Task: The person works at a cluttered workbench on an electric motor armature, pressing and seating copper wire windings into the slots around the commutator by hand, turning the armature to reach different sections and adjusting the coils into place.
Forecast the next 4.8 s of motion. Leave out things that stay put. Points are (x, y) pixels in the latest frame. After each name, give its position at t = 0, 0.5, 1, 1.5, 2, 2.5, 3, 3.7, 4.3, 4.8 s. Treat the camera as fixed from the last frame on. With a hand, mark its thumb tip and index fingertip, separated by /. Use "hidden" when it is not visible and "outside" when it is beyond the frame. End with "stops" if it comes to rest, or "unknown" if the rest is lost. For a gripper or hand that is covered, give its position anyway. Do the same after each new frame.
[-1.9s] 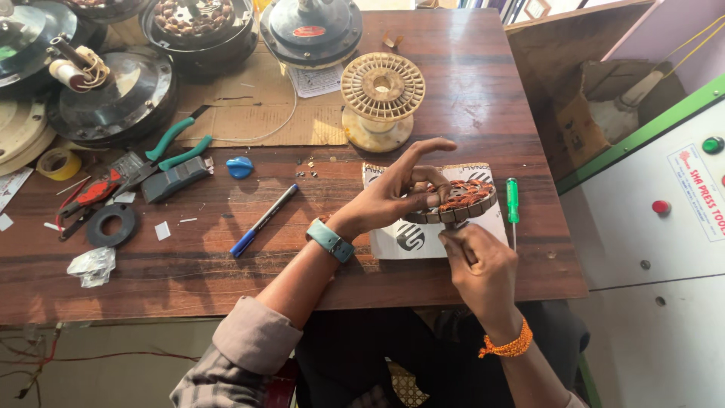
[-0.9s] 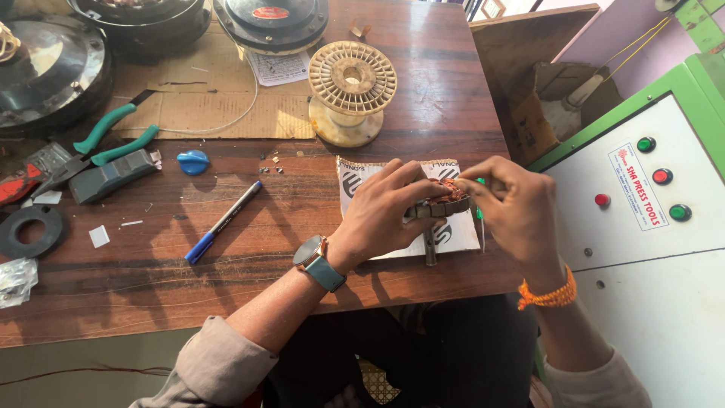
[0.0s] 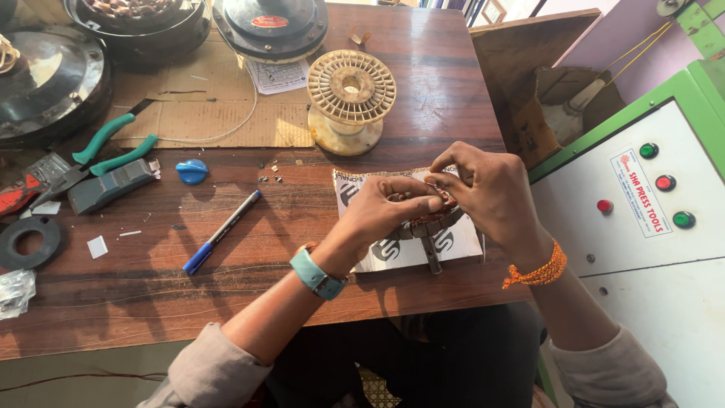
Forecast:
copper-wound motor armature: (426, 212) (429, 211) (424, 210) (425, 208) (419, 202) (417, 200) (426, 205) (422, 207) (430, 209) (430, 207)
left hand: (437, 204)/(438, 200) (431, 200)/(428, 207) (422, 201)/(422, 207) (412, 201)/(413, 205) (399, 203)/(400, 204) (399, 205)/(399, 203) (433, 230)/(441, 196) (420, 233)/(433, 197) (427, 232)/(445, 199) (431, 231)/(446, 199)
right hand: (429, 174)/(437, 165) (448, 219)/(461, 195) (442, 228)/(442, 209) (459, 234)/(457, 217) (433, 242)/(422, 243) (417, 242)/(415, 239) (460, 263)/(449, 259) (546, 230)/(514, 238) (482, 207)/(460, 187) (514, 269)/(506, 252)

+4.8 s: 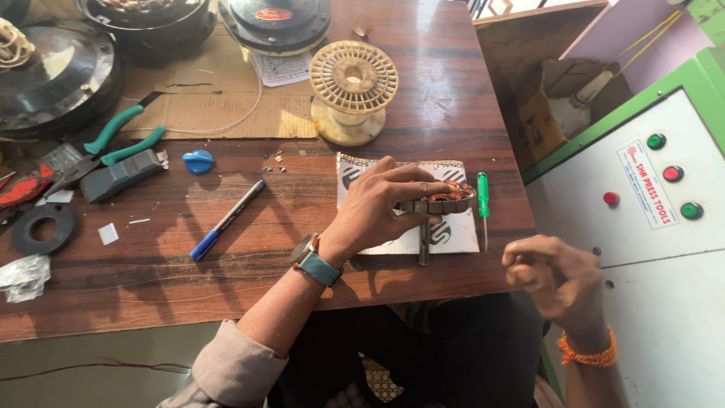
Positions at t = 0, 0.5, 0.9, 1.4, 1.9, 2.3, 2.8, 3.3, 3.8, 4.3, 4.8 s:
left hand: (433, 222)/(449, 190) (425, 222)/(439, 187) (432, 225)/(447, 190) (437, 225)/(452, 190) (436, 223)/(448, 188) (436, 188)/(421, 141) (427, 189)/(406, 139) (421, 194)/(420, 147) (445, 226)/(444, 186) (449, 220)/(451, 191) (443, 197)/(413, 133)
right hand: (516, 259)/(509, 242) (504, 227)/(495, 216) (455, 227)/(450, 224) (472, 203)/(482, 196) (449, 186)/(470, 179) (432, 177)/(458, 168) (434, 181)/(451, 177) (441, 226)/(445, 233) (461, 247)/(458, 243) (486, 186)/(491, 183) (447, 171)/(457, 165)

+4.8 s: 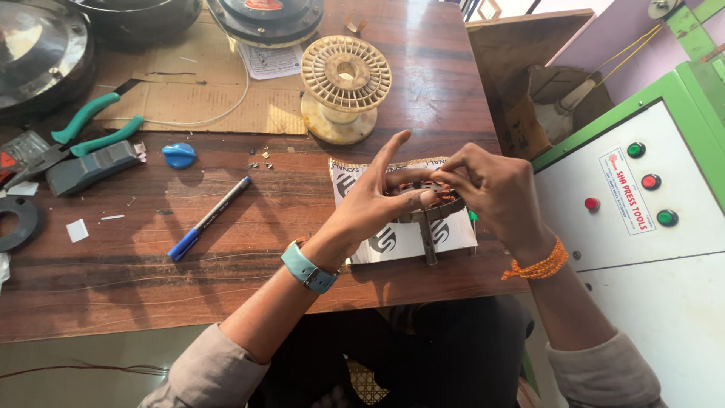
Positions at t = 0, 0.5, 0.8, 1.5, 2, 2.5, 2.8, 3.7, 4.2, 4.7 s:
left hand: (433, 199)/(403, 134) (431, 199)/(413, 130) (424, 202)/(429, 152) (443, 223)/(443, 190) (434, 226)/(438, 193) (440, 229)/(440, 187) (432, 194)/(414, 144) (417, 196)/(414, 136) (439, 219)/(439, 191) (433, 220)/(435, 192)
right hand: (437, 173)/(447, 167) (429, 197)/(440, 189) (428, 223)/(435, 224) (468, 236)/(471, 239) (486, 196)/(492, 193) (447, 178)/(451, 171) (434, 180)/(447, 175) (429, 221)/(436, 229) (461, 247)/(463, 247) (483, 188)/(489, 191)

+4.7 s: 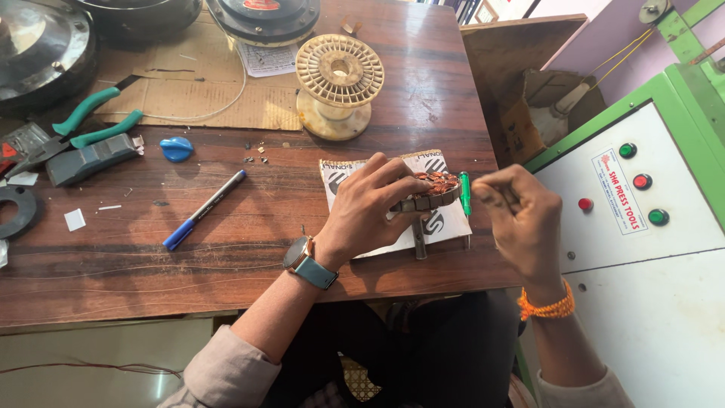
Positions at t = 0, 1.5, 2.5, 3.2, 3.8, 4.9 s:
left hand: (426, 216)/(428, 188) (409, 189)/(401, 116) (430, 214)/(436, 182) (420, 220)/(434, 189) (422, 218)/(434, 189) (404, 197)/(403, 119)
right hand: (475, 185)/(481, 188) (417, 207)/(428, 196) (473, 224)/(476, 222) (461, 170)/(469, 169) (449, 159)/(457, 160) (398, 221)/(407, 218)

